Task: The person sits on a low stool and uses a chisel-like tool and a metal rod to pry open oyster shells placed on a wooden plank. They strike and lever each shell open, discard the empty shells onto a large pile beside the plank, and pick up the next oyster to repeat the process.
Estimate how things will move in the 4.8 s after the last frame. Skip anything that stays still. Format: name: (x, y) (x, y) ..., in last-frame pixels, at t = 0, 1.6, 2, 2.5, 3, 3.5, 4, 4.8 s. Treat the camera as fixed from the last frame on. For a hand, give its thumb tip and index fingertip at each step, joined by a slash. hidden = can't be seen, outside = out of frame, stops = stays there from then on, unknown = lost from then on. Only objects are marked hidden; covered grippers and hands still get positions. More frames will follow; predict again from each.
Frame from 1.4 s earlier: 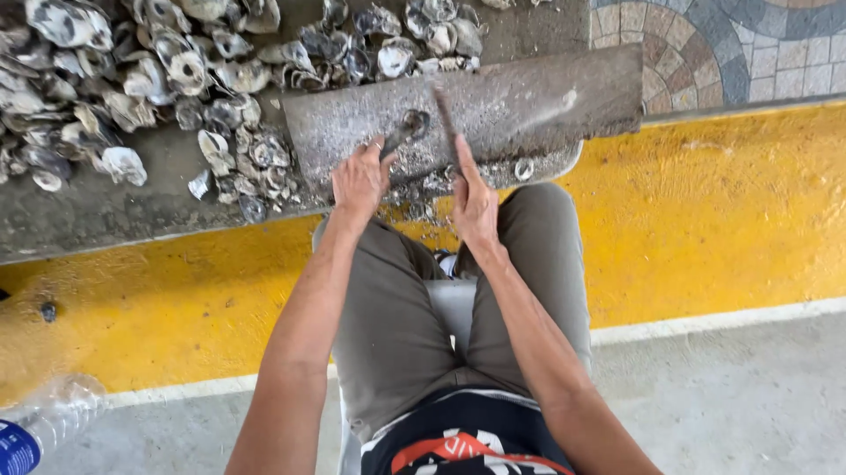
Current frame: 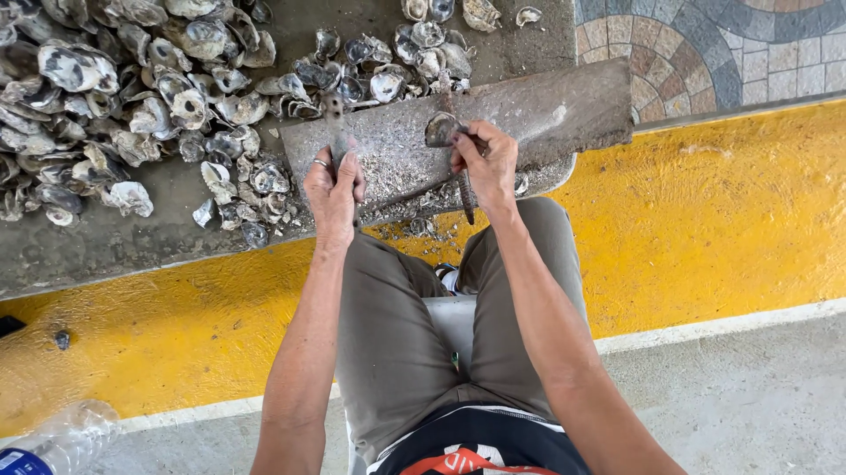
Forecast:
grey chisel-like tool with spike: (340, 148) (441, 221) (444, 222) (448, 200) (439, 203) (394, 200) (394, 188) (395, 178)
rusty metal rod: (457, 152) (460, 138) (460, 138) (460, 138) (460, 138) (464, 154) (465, 148) (431, 160)
white oyster shell with dark spot: (386, 84) (386, 84) (391, 79) (394, 98) (414, 160) stops
right hand: (459, 136)/(453, 132) (432, 198)/(430, 209) (428, 217)/(443, 202) (445, 188)/(437, 185) (439, 194)/(438, 190) (466, 203)/(482, 179) (465, 191)/(480, 184) (457, 213)/(465, 206)

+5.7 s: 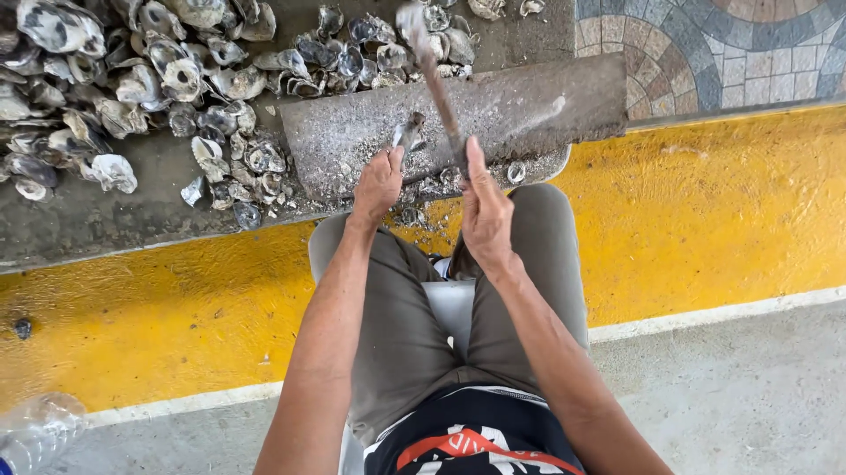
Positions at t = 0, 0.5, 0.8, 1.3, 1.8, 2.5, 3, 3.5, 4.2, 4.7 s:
grey chisel-like tool with spike: (398, 149) (394, 151) (394, 150) (391, 151) (372, 162) (380, 168) (377, 149) (336, 130) (352, 139) (374, 167)
rusty metal rod: (442, 103) (450, 100) (442, 104) (454, 149) (448, 181) (433, 160) (434, 170) (453, 162) (434, 138) (430, 137)
white oyster shell with dark spot: (411, 136) (411, 136) (411, 136) (410, 130) (410, 114) (420, 101) (420, 101) (420, 101) (408, 96) (427, 127)
left hand: (395, 149)/(400, 165) (394, 153)/(397, 169) (394, 152)/(398, 168) (385, 141)/(399, 164) (365, 140)/(383, 155) (373, 148)/(385, 164) (372, 138)/(388, 158) (360, 133)/(352, 137) (381, 141)/(374, 145) (400, 165)/(395, 167)
right hand: (466, 178)/(468, 145) (475, 176)/(478, 141) (474, 176)/(478, 138) (466, 203)/(472, 168) (464, 225)/(470, 191) (455, 215)/(460, 179) (452, 216)/(458, 182) (462, 211)/(463, 196) (441, 190)/(453, 169) (431, 167)/(439, 146)

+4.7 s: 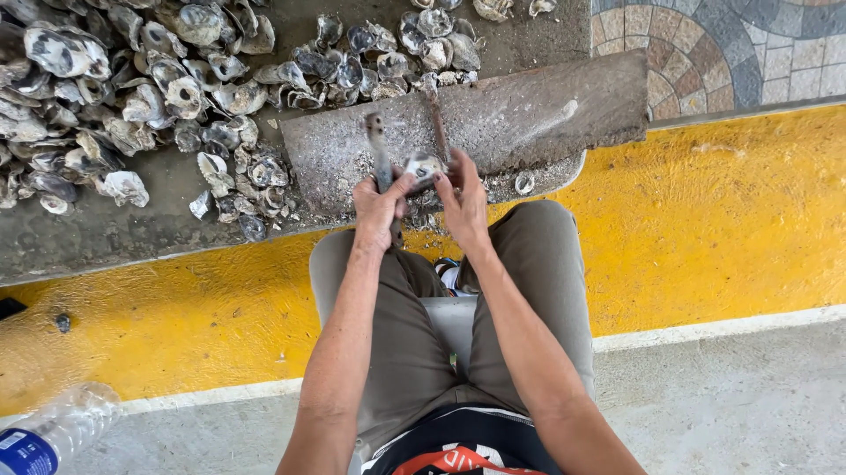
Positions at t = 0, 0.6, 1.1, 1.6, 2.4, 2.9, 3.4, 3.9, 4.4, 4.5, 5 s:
grey chisel-like tool with spike: (383, 175) (388, 187) (360, 139) outside (403, 4) (324, 61) (388, 132) (347, 185) (337, 197) (334, 203) (313, 198)
rusty metal rod: (440, 135) (440, 135) (440, 135) (440, 135) (440, 135) (440, 135) (440, 135) (453, 165) (432, 207) (422, 211) (423, 205)
rough brownish oyster shell: hidden hidden hidden hidden hidden (375, 23) (349, 131) (348, 167) stops
long pale oyster shell: hidden hidden outside outside outside (372, 22) stops
left hand: (408, 176)/(404, 177) (394, 181)/(395, 195) (379, 148)/(370, 152) (389, 5)/(375, 0) outside (353, 51)/(358, 28) (403, 143)/(394, 139) (355, 172)/(361, 164) (342, 187)/(347, 185) (338, 189)/(343, 190) (325, 192)/(325, 189)
right hand: (440, 177)/(449, 155) (154, 180)/(168, 53) (453, 202)/(479, 172) (446, 195)/(464, 165) (446, 192)/(465, 163) (446, 192)/(465, 161) (449, 192)/(463, 171) (462, 199)/(452, 200) (459, 248)/(455, 243) (448, 249)/(451, 242) (448, 248)/(452, 234)

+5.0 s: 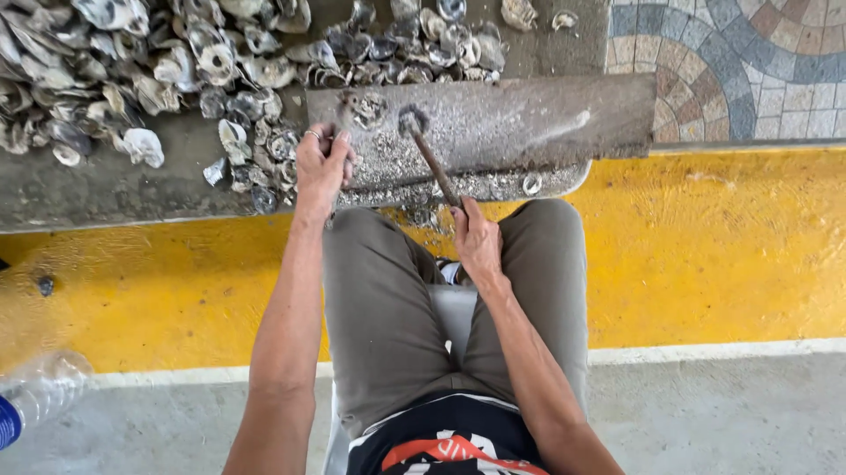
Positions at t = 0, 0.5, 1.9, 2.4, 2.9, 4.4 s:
grey chisel-like tool with spike: (334, 148) (374, 126) (384, 152) (382, 153) (380, 156) (324, 109)
rusty metal rod: (438, 172) (444, 177) (452, 181) (450, 184) (452, 186) (399, 191)
small grey oyster shell: (412, 120) (420, 123) (432, 135) (436, 132) (437, 134) hidden
left hand: (348, 141)/(347, 141) (397, 132)/(387, 134) (402, 148)/(397, 145) (397, 151)/(394, 152) (398, 152)/(394, 154) (343, 108)/(336, 106)
right hand: (457, 215)/(461, 204) (462, 197)/(443, 211) (462, 215)/(464, 217) (463, 222)/(464, 222) (460, 226)/(461, 225) (416, 220)/(418, 216)

